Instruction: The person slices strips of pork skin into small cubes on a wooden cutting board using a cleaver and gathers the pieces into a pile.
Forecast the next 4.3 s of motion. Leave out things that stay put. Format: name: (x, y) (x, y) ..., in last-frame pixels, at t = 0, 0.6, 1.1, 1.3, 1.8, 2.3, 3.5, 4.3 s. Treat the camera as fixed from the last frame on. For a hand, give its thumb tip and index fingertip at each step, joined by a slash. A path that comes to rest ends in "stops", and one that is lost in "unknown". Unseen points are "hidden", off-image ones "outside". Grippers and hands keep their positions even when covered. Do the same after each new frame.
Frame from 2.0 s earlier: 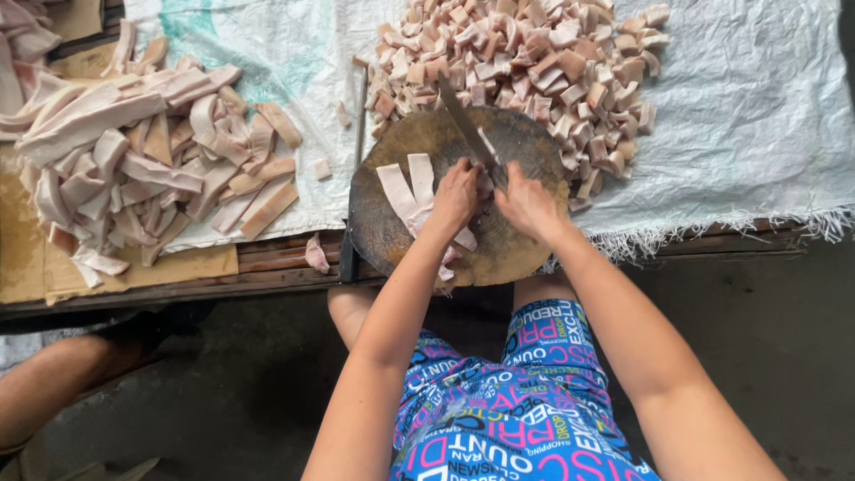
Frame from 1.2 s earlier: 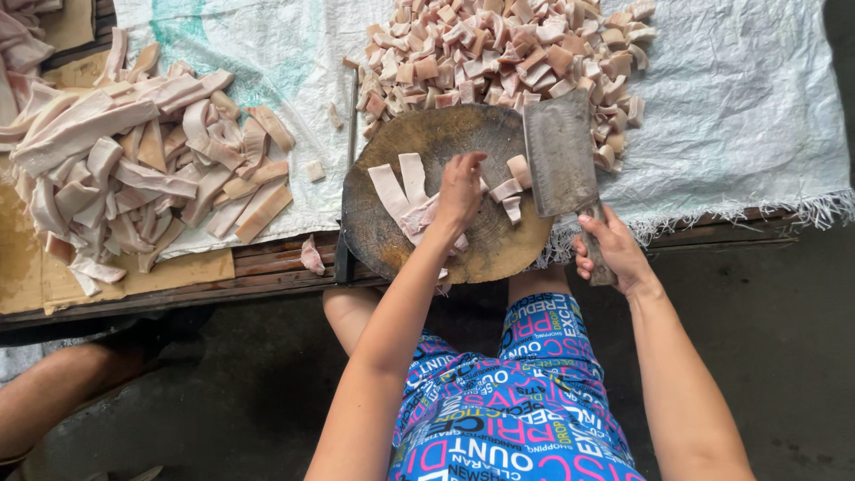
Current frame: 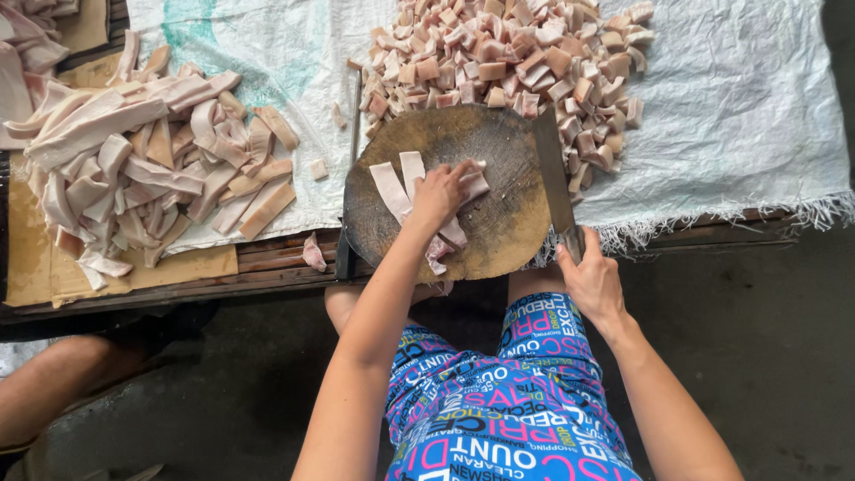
steel cleaver: (556, 183) (501, 218) (482, 180) (468, 148) (514, 183) (498, 197) (497, 194) (470, 124)
left hand: (470, 194)/(467, 161) (466, 184)/(465, 175) (459, 183)/(469, 172) (463, 190)/(474, 178) (470, 174)/(470, 165) (465, 168)/(472, 165) stops
right hand: (560, 248)/(576, 230) (524, 276)/(538, 254) (506, 235)/(521, 216) (494, 207)/(510, 183) (532, 237)/(545, 219) (521, 252)/(537, 232) (518, 250)/(532, 229) (492, 182)/(507, 163)

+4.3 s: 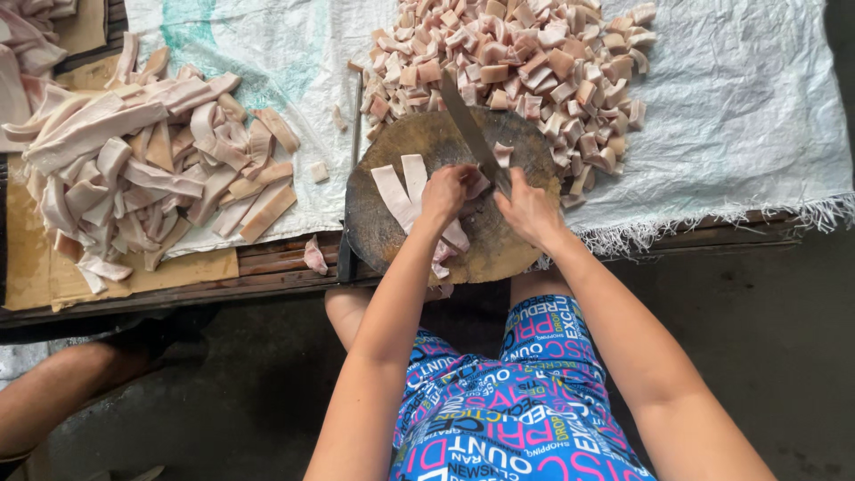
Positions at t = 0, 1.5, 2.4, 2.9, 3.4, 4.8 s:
steel cleaver: (474, 136) (484, 152) (488, 209) (477, 185) (578, 196) (543, 196)
long pale pork skin strip: (419, 199) (419, 199) (419, 199) (419, 199) (419, 199) (448, 213)
handful of pork skin cubes: (504, 156) (504, 156) (504, 156) (504, 156) (551, 188) hidden
left hand: (467, 180)/(473, 171) (457, 195)/(475, 175) (452, 197)/(465, 183) (450, 188)/(451, 184) (524, 216)/(537, 153) (461, 199)/(438, 192)
right hand: (497, 194)/(512, 175) (507, 206)/(520, 184) (522, 261)/(535, 239) (502, 232)/(514, 209) (572, 260)/(584, 252) (550, 255)/(567, 234)

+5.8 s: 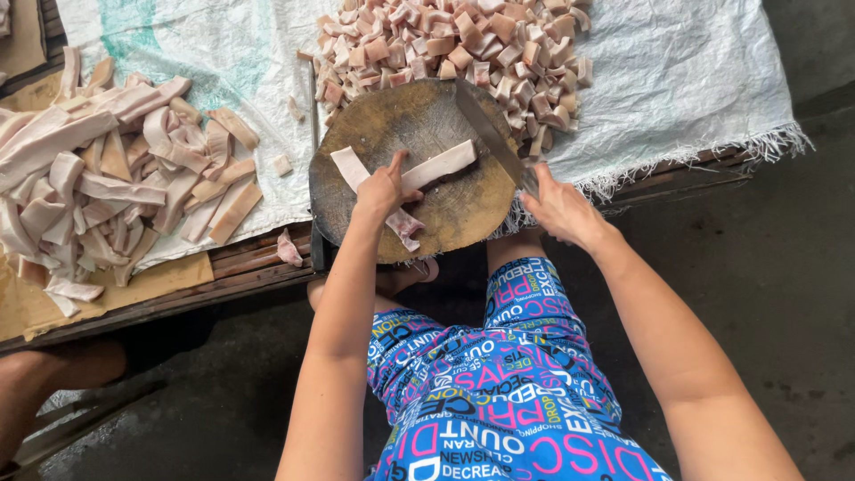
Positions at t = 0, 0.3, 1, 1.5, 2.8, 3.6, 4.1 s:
steel cleaver: (497, 142) (499, 147) (472, 185) (445, 142) (424, 130) (468, 151) (454, 167)
long pale pork skin strip: (418, 176) (420, 176) (411, 179) (408, 182) (398, 183) (431, 153) (428, 161)
left hand: (423, 199)/(403, 149) (427, 185)/(408, 146) (440, 157)/(443, 149) (443, 167)/(446, 155) (439, 177)/(434, 154) (429, 156)/(431, 148) (429, 156)/(439, 149)
right hand: (521, 193)/(537, 168) (518, 202)/(532, 174) (497, 243)/(513, 218) (473, 197)/(488, 175) (453, 180)/(468, 159) (491, 207)/(506, 183) (482, 219)/(496, 196)

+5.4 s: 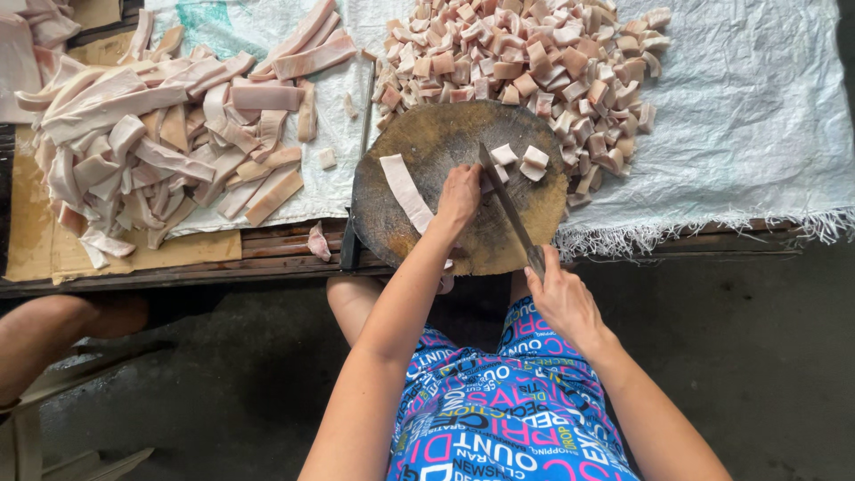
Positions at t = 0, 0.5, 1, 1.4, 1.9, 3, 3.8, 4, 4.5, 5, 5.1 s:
steel cleaver: (510, 207) (483, 152) (517, 194) (508, 209) (481, 151) (481, 189) (487, 206) (494, 218) (525, 198) (525, 192) (521, 191)
long pork skin strip with ragged end: (415, 206) (415, 206) (415, 206) (415, 206) (415, 206) (415, 206) (419, 211) (428, 199) (447, 197) stops
left hand: (475, 176)/(478, 173) (476, 186)/(481, 176) (471, 181)/(472, 173) (473, 174)/(477, 169) (472, 186)/(484, 172) (462, 190)/(471, 182) (413, 206)/(394, 206) (446, 211)/(423, 205) (453, 195)/(451, 179) (485, 191)/(481, 171) (485, 191)/(481, 173)
right hand: (530, 269)/(547, 245) (504, 210)/(520, 192) (532, 252)/(547, 228) (530, 272)/(543, 250) (502, 208)/(518, 191) (506, 249)/(521, 226) (512, 265)/(524, 238) (522, 275)/(532, 249) (543, 256)/(559, 231) stops

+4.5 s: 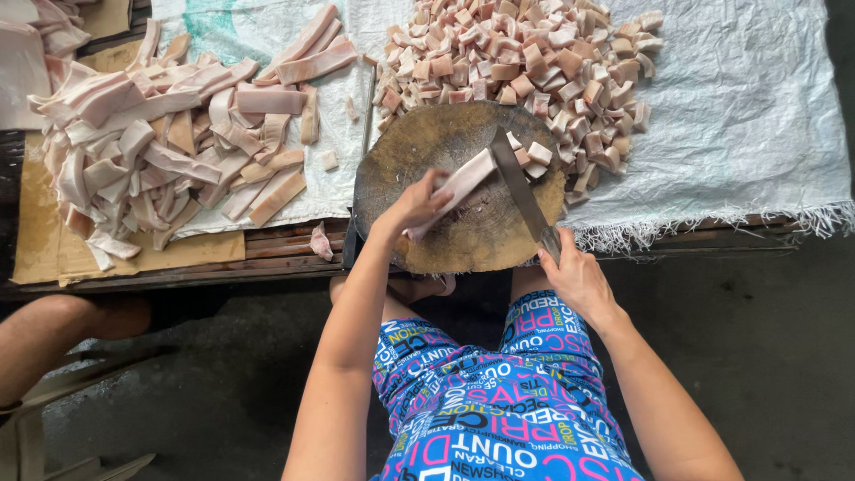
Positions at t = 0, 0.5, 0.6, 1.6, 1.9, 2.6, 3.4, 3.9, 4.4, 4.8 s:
steel cleaver: (524, 194) (524, 188) (519, 187) (490, 152) (486, 193) (464, 139) (478, 191) (455, 153) (494, 164) (491, 190)
long pork skin strip with ragged end: (448, 194) (452, 196) (453, 194) (443, 200) (433, 209) (435, 210) (433, 211) (431, 206) (450, 180) (448, 183)
left hand: (454, 193)/(451, 178) (485, 190)/(482, 171) (485, 190)/(482, 172) (474, 192)/(467, 164) (470, 187)/(467, 177) (471, 194)/(472, 172) (461, 189)/(464, 183) (448, 211)/(445, 183) (455, 173)/(457, 159) (459, 167)/(461, 165)
right hand: (542, 250)/(558, 226) (540, 246)/(558, 226) (536, 246)/(552, 227) (510, 206)/(521, 187) (512, 251)/(524, 228) (485, 190)/(501, 169) (503, 244)/(517, 224) (482, 200)/(495, 175) (513, 219)/(528, 196) (519, 246)/(534, 220)

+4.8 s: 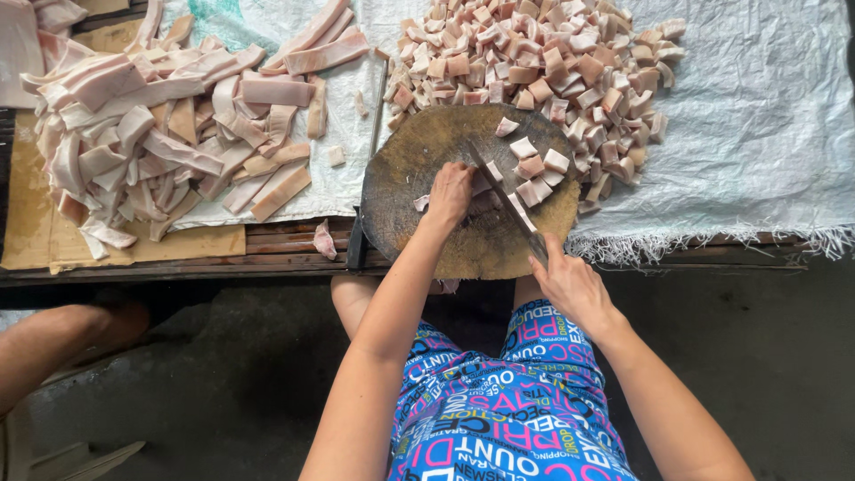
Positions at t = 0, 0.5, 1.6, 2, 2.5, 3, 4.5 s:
steel cleaver: (506, 202) (479, 148) (473, 180) (473, 168) (512, 181) (494, 207) (484, 210)
left hand: (470, 173)/(472, 171) (471, 181)/(478, 173) (461, 191)/(466, 187) (454, 207)/(446, 179) (465, 182)/(470, 174) (469, 181)/(466, 183) (454, 191)/(456, 191)
right hand: (533, 260)/(548, 234) (503, 201)/(520, 178) (495, 233)/(512, 211) (496, 223)/(511, 200) (531, 238)/(544, 217) (515, 266)/(532, 245) (508, 268)/(520, 249)

